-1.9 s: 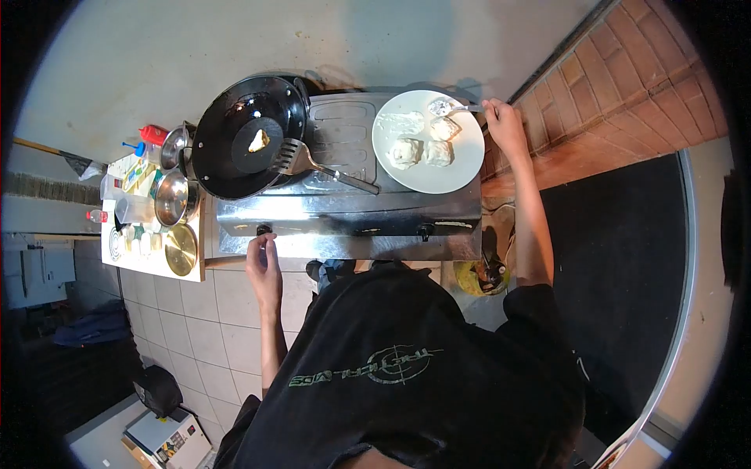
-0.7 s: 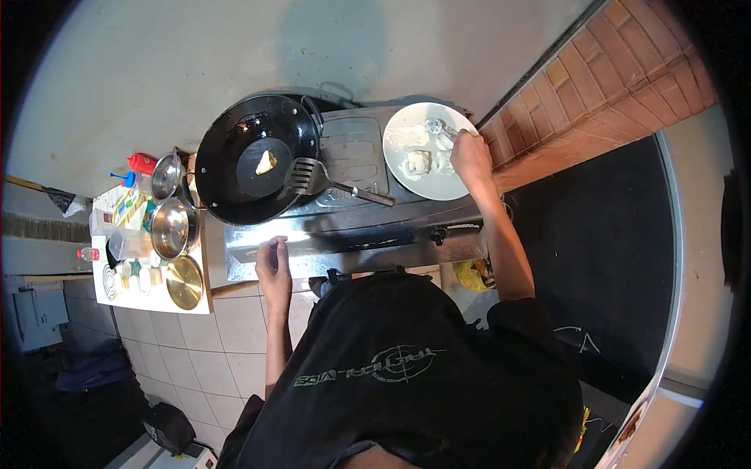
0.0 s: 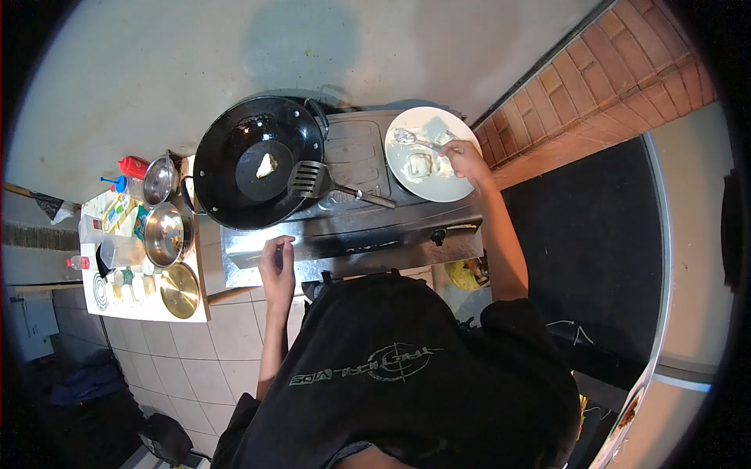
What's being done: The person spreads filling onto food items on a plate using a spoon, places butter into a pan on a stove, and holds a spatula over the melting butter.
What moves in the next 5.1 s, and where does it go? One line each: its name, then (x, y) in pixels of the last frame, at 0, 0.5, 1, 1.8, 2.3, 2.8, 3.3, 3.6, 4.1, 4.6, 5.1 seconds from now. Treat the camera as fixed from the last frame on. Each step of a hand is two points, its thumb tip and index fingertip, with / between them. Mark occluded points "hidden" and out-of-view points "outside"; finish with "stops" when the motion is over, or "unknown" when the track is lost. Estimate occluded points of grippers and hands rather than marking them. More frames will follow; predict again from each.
metal spoon: (424, 143) (475, 136) (475, 141) (479, 154) (465, 136) (480, 132) (459, 119) (470, 110) (471, 107) (481, 150) (485, 156)
left hand: (288, 241)/(292, 240) (320, 247)/(323, 245) (331, 257)/(332, 254) (325, 257)/(327, 254) (326, 260)/(328, 257) (325, 263)/(325, 259) (329, 266)/(330, 263) (320, 272)/(322, 270) (321, 271)/(323, 269) (325, 269)/(326, 266) (338, 271)/(339, 269)
right hand: (444, 150)/(440, 152) (494, 143)/(492, 143) (494, 164)/(493, 158) (489, 175)/(490, 174) (485, 134)/(482, 137) (505, 128)/(502, 133) (474, 97)/(477, 102) (484, 93)/(486, 93) (485, 90)/(487, 95) (507, 158)/(506, 162) (499, 168)/(497, 171)

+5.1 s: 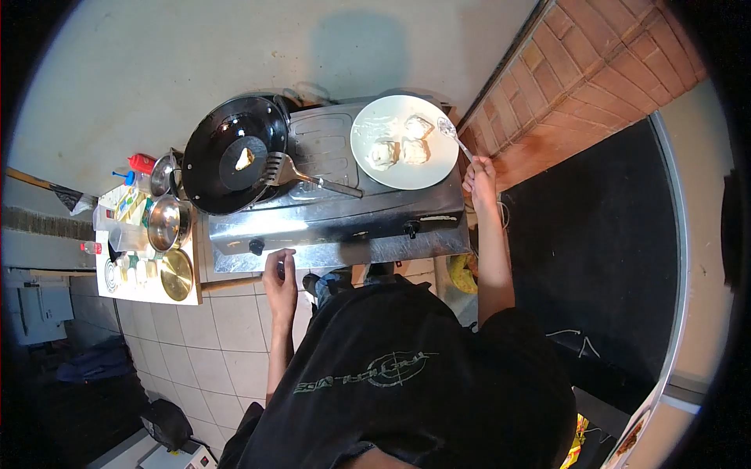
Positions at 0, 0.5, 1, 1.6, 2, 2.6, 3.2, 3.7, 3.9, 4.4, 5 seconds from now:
slotted spatula: (303, 177) (303, 177) (303, 177) (301, 173) (257, 161) (187, 153) (200, 137) (220, 149) (213, 145) (216, 146) (216, 139)
left hand: (289, 254)/(293, 253) (278, 257)/(279, 255) (213, 242)/(219, 247) (207, 220)/(216, 238) stops
right hand: (474, 153)/(473, 156) (479, 160)/(482, 160) (333, 203)/(329, 188) (330, 190)/(330, 177) (284, 188)/(282, 183) (206, 169)/(213, 165) (191, 131)/(205, 122) (207, 137)/(223, 127) (201, 130)/(217, 120) (206, 132)/(221, 123) (207, 132)/(223, 119)

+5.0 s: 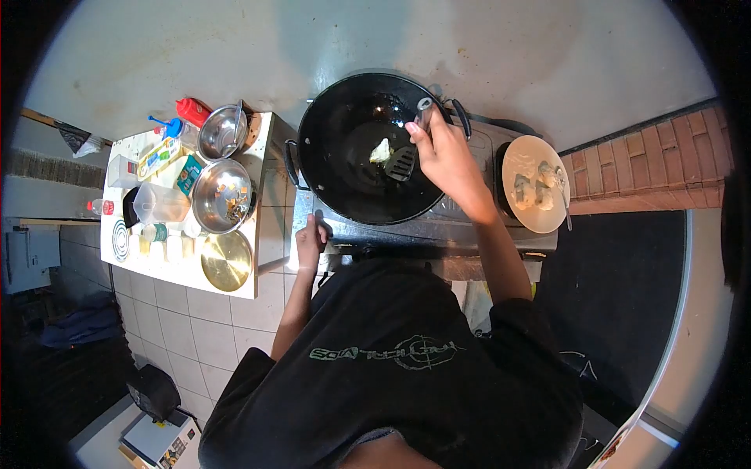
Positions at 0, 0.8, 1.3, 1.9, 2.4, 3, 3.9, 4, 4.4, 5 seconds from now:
slotted spatula: (413, 137) (418, 141) (419, 148) (417, 148) (422, 142) (419, 151) (426, 148) (424, 151) (422, 152) (428, 149)
right hand: (409, 124)/(419, 111) (416, 126)/(425, 116) (415, 129)/(425, 122) (416, 130)/(424, 121) (422, 126)/(432, 112) (418, 135)/(426, 127) (427, 132)/(433, 127) (425, 134)/(432, 128) (422, 137)/(429, 129) (428, 137)/(435, 132)

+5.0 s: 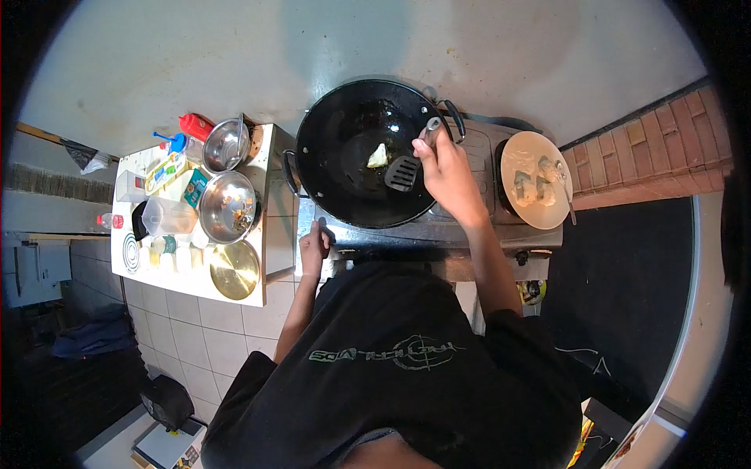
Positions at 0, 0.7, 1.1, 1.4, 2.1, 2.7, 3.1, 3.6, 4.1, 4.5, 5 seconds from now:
slotted spatula: (418, 150) (415, 150) (417, 149) (416, 149) (418, 148) (414, 151) (415, 151) (419, 156) (423, 165) (435, 171) (432, 172)
left hand: (313, 218)/(325, 244) (313, 219)/(326, 244) (313, 218)/(326, 244) (313, 219)/(326, 244) (312, 218)/(326, 244) (313, 219)/(325, 244) (313, 219)/(325, 244) (340, 263)/(336, 265) (368, 456)/(402, 461) (380, 332)/(376, 324) (356, 275)/(353, 283)
right hand: (417, 138)/(425, 133) (415, 138)/(423, 129) (418, 136)/(425, 129) (416, 135)/(424, 126) (419, 137)/(426, 126) (415, 137)/(421, 130) (415, 138)/(421, 128) (419, 146)/(426, 136) (425, 153)/(432, 148) (438, 159)/(444, 151) (435, 160)/(441, 156)

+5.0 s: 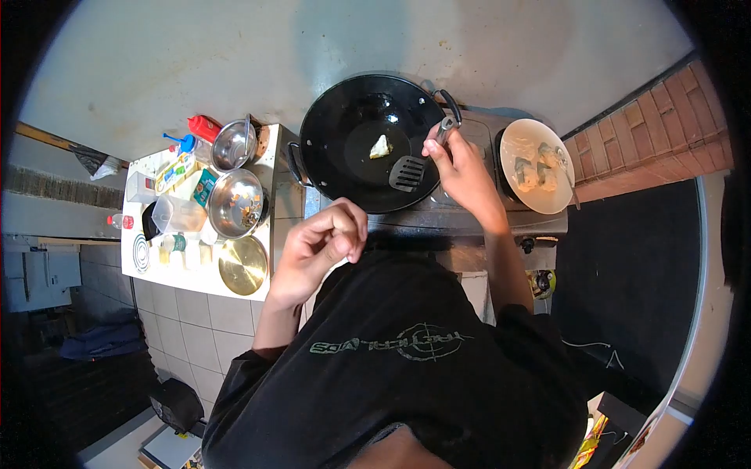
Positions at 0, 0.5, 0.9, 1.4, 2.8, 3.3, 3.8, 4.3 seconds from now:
slotted spatula: (426, 151) (425, 151) (424, 149) (427, 153) (407, 145) (415, 130) (410, 126) (407, 130)
left hand: (350, 235)/(349, 248) (365, 373)/(396, 371) (374, 420)/(396, 417) outside/(360, 458) (338, 236)/(333, 247) (331, 228)/(330, 237) stops
right hand: (428, 139)/(434, 136) (428, 140)/(434, 137) (426, 137)/(432, 135) (427, 143)/(431, 139) (402, 129)/(413, 120) (412, 116)/(421, 111) (410, 113)/(417, 109) (403, 117)/(410, 109)

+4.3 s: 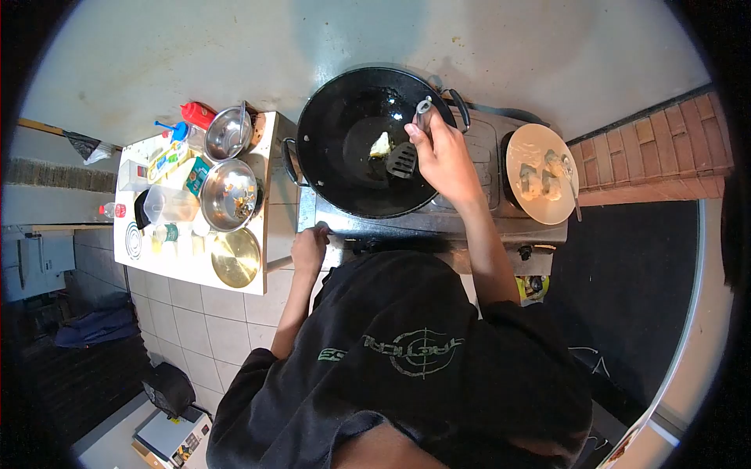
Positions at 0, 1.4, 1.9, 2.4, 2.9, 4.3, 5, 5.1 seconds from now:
slotted spatula: (413, 136) (414, 146) (410, 149) (413, 143) (426, 150) (414, 139) stops
right hand: (411, 123)/(418, 113) (412, 130)/(421, 122) (408, 132)/(418, 129) (411, 123)/(418, 119) (424, 127)/(434, 125) (415, 125)/(421, 123) (409, 131)/(415, 127) (410, 128)/(416, 125)

